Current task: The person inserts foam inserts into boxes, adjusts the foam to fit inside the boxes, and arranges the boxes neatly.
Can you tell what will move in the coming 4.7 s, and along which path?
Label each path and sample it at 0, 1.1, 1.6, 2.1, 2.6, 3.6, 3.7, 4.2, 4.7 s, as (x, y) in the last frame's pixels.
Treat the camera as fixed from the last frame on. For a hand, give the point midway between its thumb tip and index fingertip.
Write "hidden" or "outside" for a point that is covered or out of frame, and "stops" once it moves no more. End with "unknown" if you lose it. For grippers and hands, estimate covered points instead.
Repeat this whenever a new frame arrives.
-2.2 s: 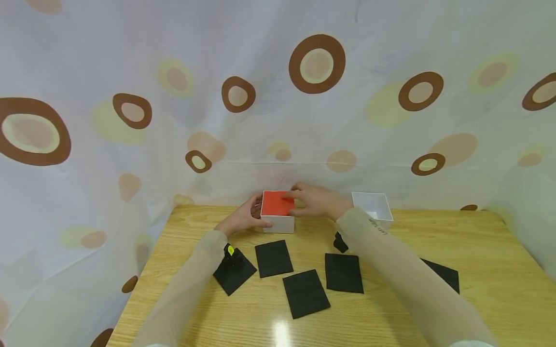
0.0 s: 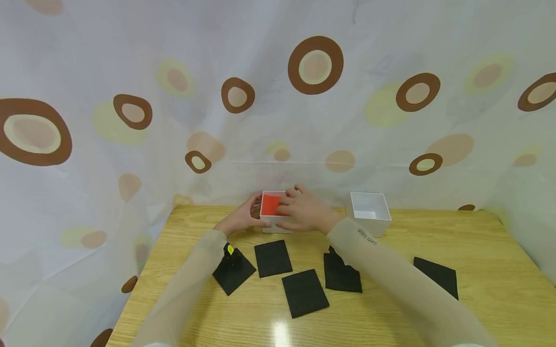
right hand: (283, 218) (271, 211) (271, 208) (270, 210) (296, 197) (293, 201) (293, 202) (292, 203) (300, 197)

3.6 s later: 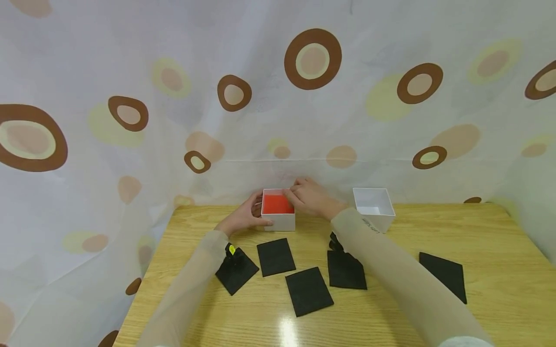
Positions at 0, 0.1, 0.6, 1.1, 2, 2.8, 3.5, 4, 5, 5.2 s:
left hand: (277, 204) (277, 204) (277, 204) (277, 204) (278, 204) (277, 204) (276, 204) (275, 204) (242, 248) (240, 255)
right hand: (294, 199) (294, 200) (293, 202) (301, 195) (354, 199) (390, 201) (383, 202) stops

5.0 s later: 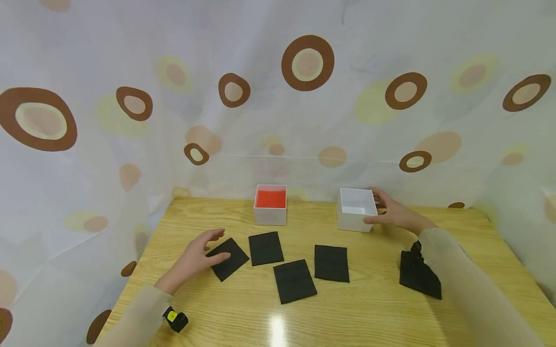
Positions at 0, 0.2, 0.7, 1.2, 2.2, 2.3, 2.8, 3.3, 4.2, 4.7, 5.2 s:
black foam square: (228, 259) (228, 259) (227, 258) (227, 258) (224, 257) (224, 257) (225, 256) (224, 252) (226, 256) (227, 251) (237, 241)
left hand: (235, 238) (233, 245) (231, 254) (229, 257) (225, 259) (225, 259) (226, 257) (225, 252) (226, 255) (228, 251) (238, 244)

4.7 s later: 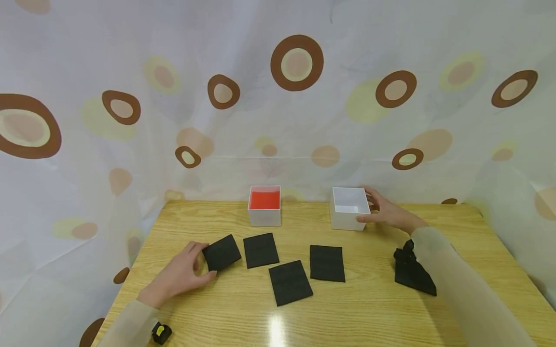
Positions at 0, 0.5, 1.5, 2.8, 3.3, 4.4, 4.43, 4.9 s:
black foam square: (222, 254) (231, 243) (320, 200) (348, 200) stops
left hand: (223, 254) (232, 246) (315, 200) (344, 198) (343, 206) (344, 214) (344, 215) (354, 215)

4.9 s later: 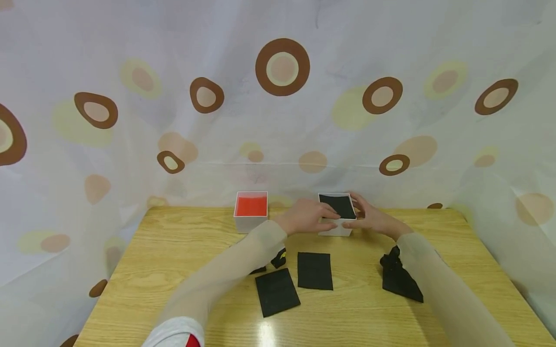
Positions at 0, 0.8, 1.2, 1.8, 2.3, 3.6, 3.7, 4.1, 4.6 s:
left hand: (342, 221) (345, 223) (336, 213) (341, 213) (349, 219) (338, 215) (338, 215) (336, 211) (321, 236)

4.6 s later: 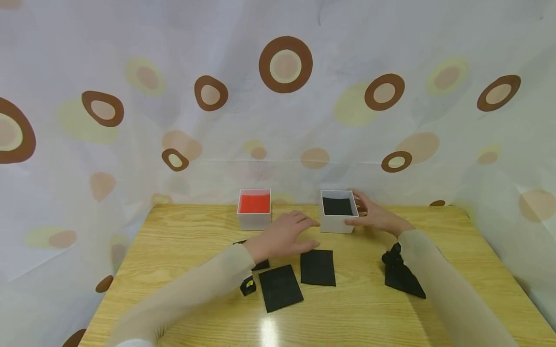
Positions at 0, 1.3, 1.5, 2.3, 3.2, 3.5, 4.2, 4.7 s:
black foam square: (261, 264) (261, 264) (261, 264) (245, 260) (252, 258) (274, 252) (326, 208) (339, 200)
left hand: (324, 232) (251, 252) (250, 253) (249, 255) (256, 251) (272, 244) (318, 206) (333, 199)

